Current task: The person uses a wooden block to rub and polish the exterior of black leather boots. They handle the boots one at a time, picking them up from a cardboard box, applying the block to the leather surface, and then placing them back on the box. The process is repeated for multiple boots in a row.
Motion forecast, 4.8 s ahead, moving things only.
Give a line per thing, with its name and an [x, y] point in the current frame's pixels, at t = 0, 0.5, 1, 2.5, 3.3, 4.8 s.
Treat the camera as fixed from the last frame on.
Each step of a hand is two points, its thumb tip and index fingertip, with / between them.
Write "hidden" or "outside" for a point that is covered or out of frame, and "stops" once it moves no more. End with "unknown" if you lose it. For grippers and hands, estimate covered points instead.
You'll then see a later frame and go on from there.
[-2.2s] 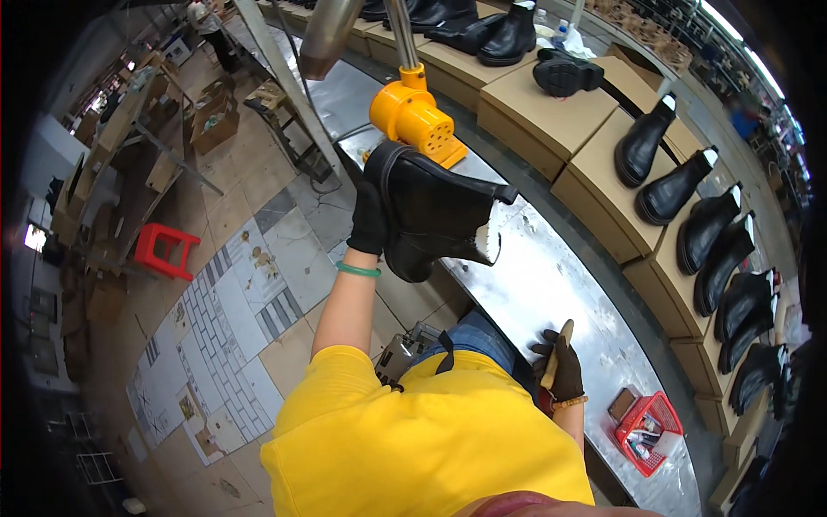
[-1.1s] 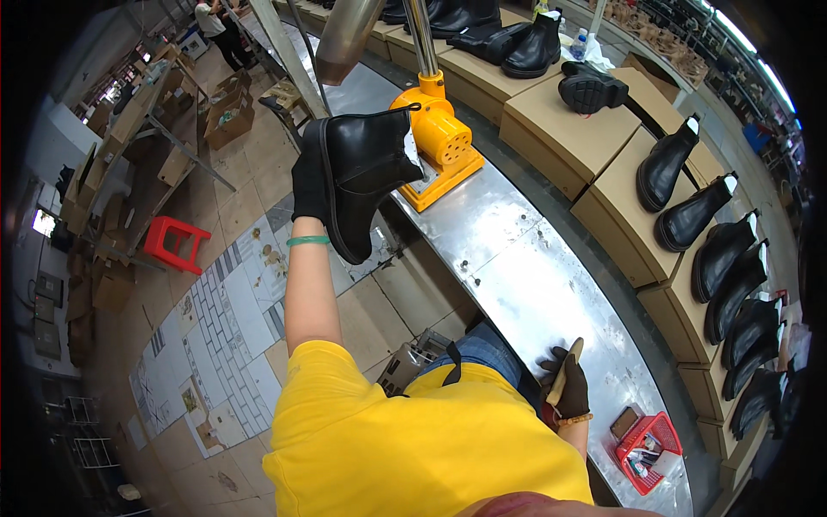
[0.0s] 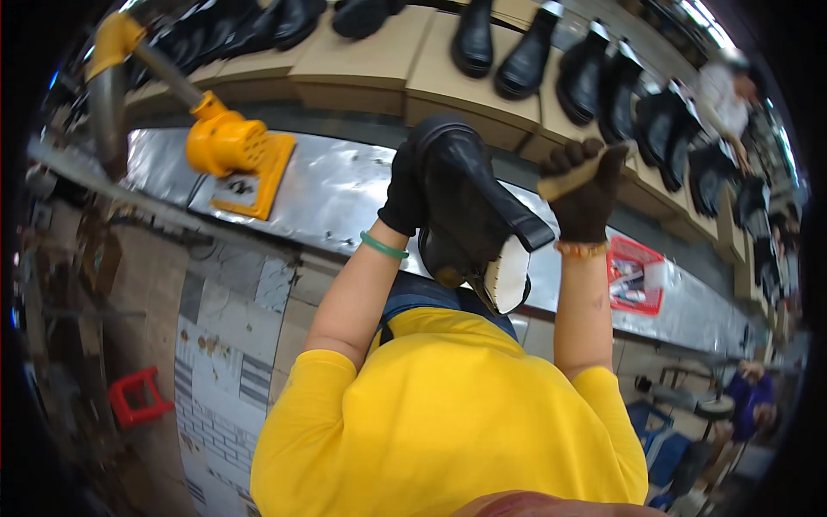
black leather ankle boot: [468, 207] [524, 231] [529, 236] [420, 176] [360, 169] [453, 37]
black leather ankle boot: [362, 13] [362, 13] [362, 13] [362, 13] [362, 13] [391, 13]
wooden block: [578, 173] [587, 157] [588, 156] [457, 249] [430, 221] [492, 248]
left hand: [404, 146]/[443, 142] [507, 162]/[528, 167] [519, 160]/[536, 167] [434, 196]/[397, 174] [376, 197]/[371, 178] [419, 41]/[389, 14]
right hand: [626, 152]/[591, 158] [644, 146]/[613, 148] [632, 133]/[603, 146] [437, 257]/[436, 243] [414, 244]/[416, 196] [476, 238]/[474, 225]

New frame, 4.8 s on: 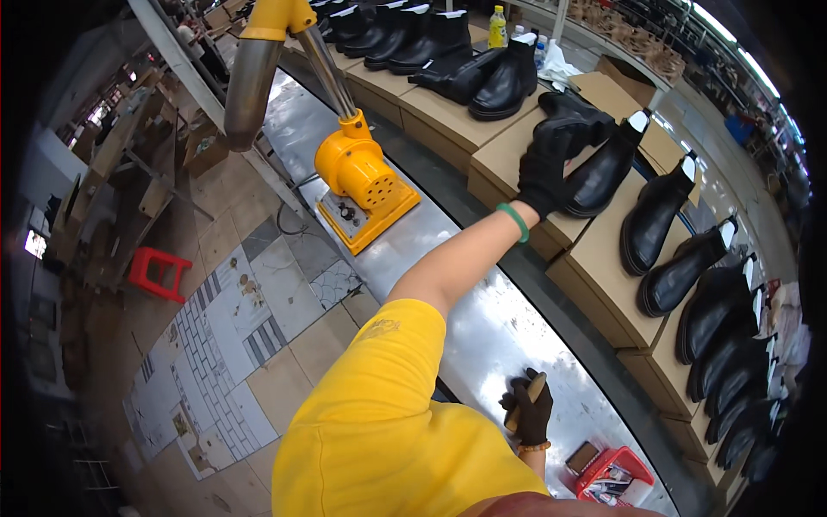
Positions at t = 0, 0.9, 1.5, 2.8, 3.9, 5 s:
black leather ankle boot: [571, 127] [571, 98] [566, 328] [539, 386] [317, 275] [323, 271]
wooden block: [526, 401] [526, 398] [586, 405] [598, 382] [539, 376] [557, 382]
left hand: [582, 174]/[569, 129] [543, 101]/[544, 92] [456, 325]/[479, 296] [495, 412]/[519, 366] [315, 307]/[309, 291] [320, 292]/[318, 273]
right hand: [520, 386]/[526, 371] [518, 385]/[524, 370] [607, 402]/[612, 364] [599, 365]/[611, 348] [542, 354]/[535, 347] [571, 360]/[565, 358]

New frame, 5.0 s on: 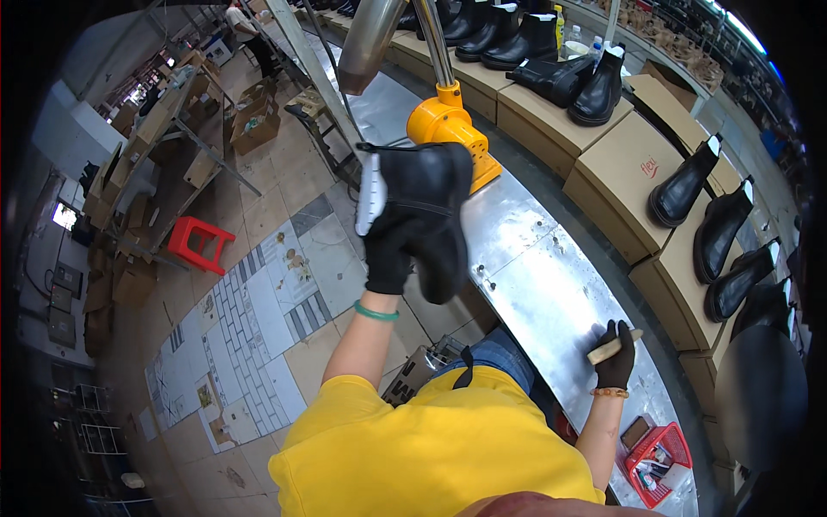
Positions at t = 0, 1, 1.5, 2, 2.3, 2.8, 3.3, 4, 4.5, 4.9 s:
black leather ankle boot: [421, 207] [611, 311] [604, 302] [620, 296] [624, 298] [628, 296] [639, 305] [639, 361] [617, 359] [620, 345]
wooden block: [614, 345] [706, 285] [695, 277] [698, 308] [707, 305] [701, 309] [720, 335] [671, 403] [660, 409] [642, 395]
left hand: [415, 226]/[416, 208] [585, 334]/[598, 285] [587, 331]/[596, 243] [604, 314]/[606, 273] [610, 320]/[613, 276] [609, 322]/[617, 279] [613, 330]/[626, 287] [568, 366]/[599, 319] [577, 307]/[605, 264] [595, 307]/[615, 245]
right hand: [626, 323]/[621, 322] [736, 297]/[721, 253] [734, 284]/[706, 242] [753, 315]/[726, 311] [751, 305]/[724, 303] [738, 304]/[705, 301] [758, 336]/[743, 331] [689, 382]/[684, 372] [659, 402]/[658, 386] [640, 388]/[638, 362]

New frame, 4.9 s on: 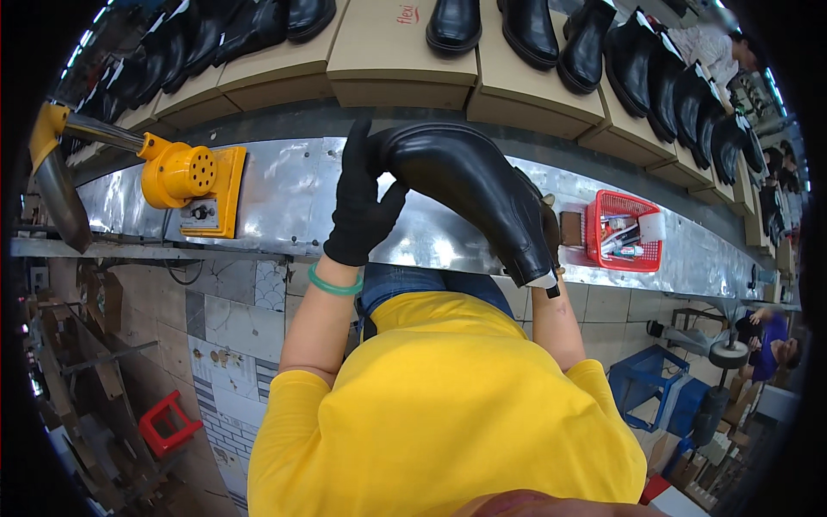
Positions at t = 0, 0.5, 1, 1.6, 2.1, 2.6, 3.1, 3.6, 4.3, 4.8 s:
black leather ankle boot: [472, 187] [488, 179] [487, 179] [482, 168] [380, 141] [326, 109] [326, 107] [373, 37] [452, 5] [452, 5]
wooden block: [547, 204] [515, 252] [536, 231] [560, 207] [463, 112] [476, 157] [469, 184] [474, 203] stops
left hand: [408, 183]/[363, 116] [422, 170]/[407, 109] [409, 169]/[395, 115] [404, 215]/[396, 141] [373, 166]/[352, 146] [337, 113]/[353, 99] [334, 99]/[335, 100] [403, 51]/[347, 40] [502, 84]/[514, 64] [592, 96]/[618, 93]
right hand: [537, 200]/[514, 179] [537, 217]/[521, 198] [550, 193]/[532, 184] [578, 152]/[560, 145] [447, 56]/[425, 61] [449, 130]/[438, 123] [446, 159]/[439, 152] [458, 176]/[455, 171] [459, 182]/[456, 178] [460, 184]/[458, 178]

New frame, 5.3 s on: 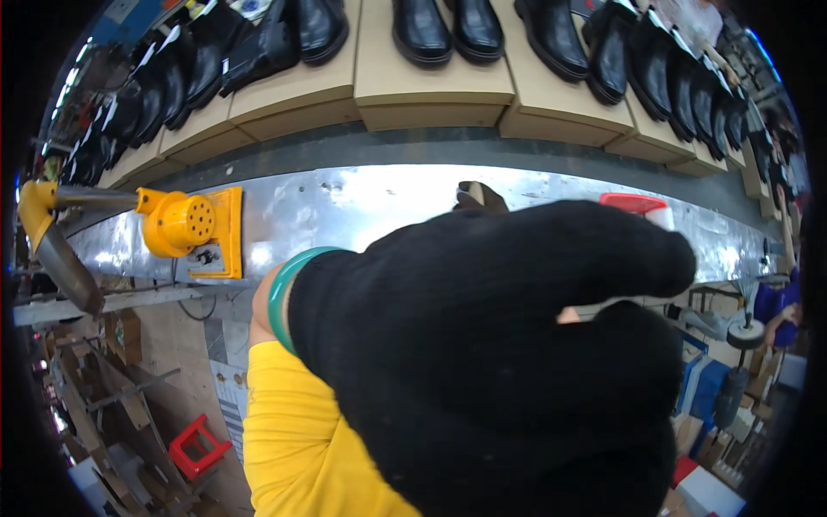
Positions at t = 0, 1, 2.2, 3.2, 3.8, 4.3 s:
black leather ankle boot: [262, 52] [262, 52] [262, 52] [274, 45] [284, 38] [256, 73]
wooden block: [474, 194] [477, 221] [476, 221] [470, 222] [473, 225] [467, 221]
left hand: [658, 443]/[687, 442] outside [306, 111]/[304, 101] [244, 71]/[248, 61] [261, 52]/[266, 53] [237, 92]/[232, 91]

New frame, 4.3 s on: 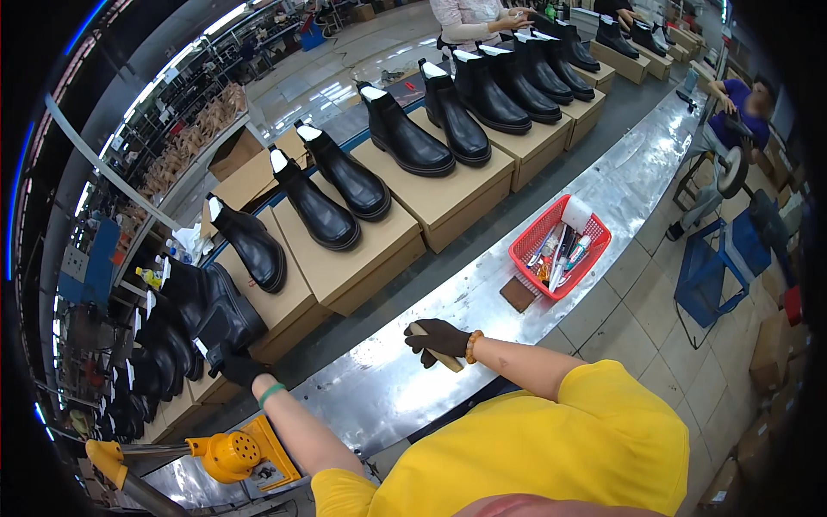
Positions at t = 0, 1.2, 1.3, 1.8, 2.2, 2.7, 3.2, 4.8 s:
black leather ankle boot: [226, 323] [274, 383] [282, 387] [331, 397] [361, 399] [374, 394] [380, 391] [399, 384]
wooden block: [435, 346] [436, 345] [439, 343] [416, 342] [408, 335] [425, 320] [431, 315] [471, 307]
left hand: [221, 343]/[216, 343] [287, 414]/[292, 390] [296, 419]/[301, 395] [342, 450]/[343, 424] [388, 431]/[370, 411] [374, 426]/[355, 406] [379, 418]/[360, 394] [374, 423]/[356, 403]
right hand: [408, 341]/[407, 338] [412, 335]/[411, 335] [415, 335]/[413, 333] [387, 334]/[382, 323] [371, 321]/[364, 318] [390, 317]/[389, 298] [398, 300]/[394, 301] [440, 318]/[441, 317]

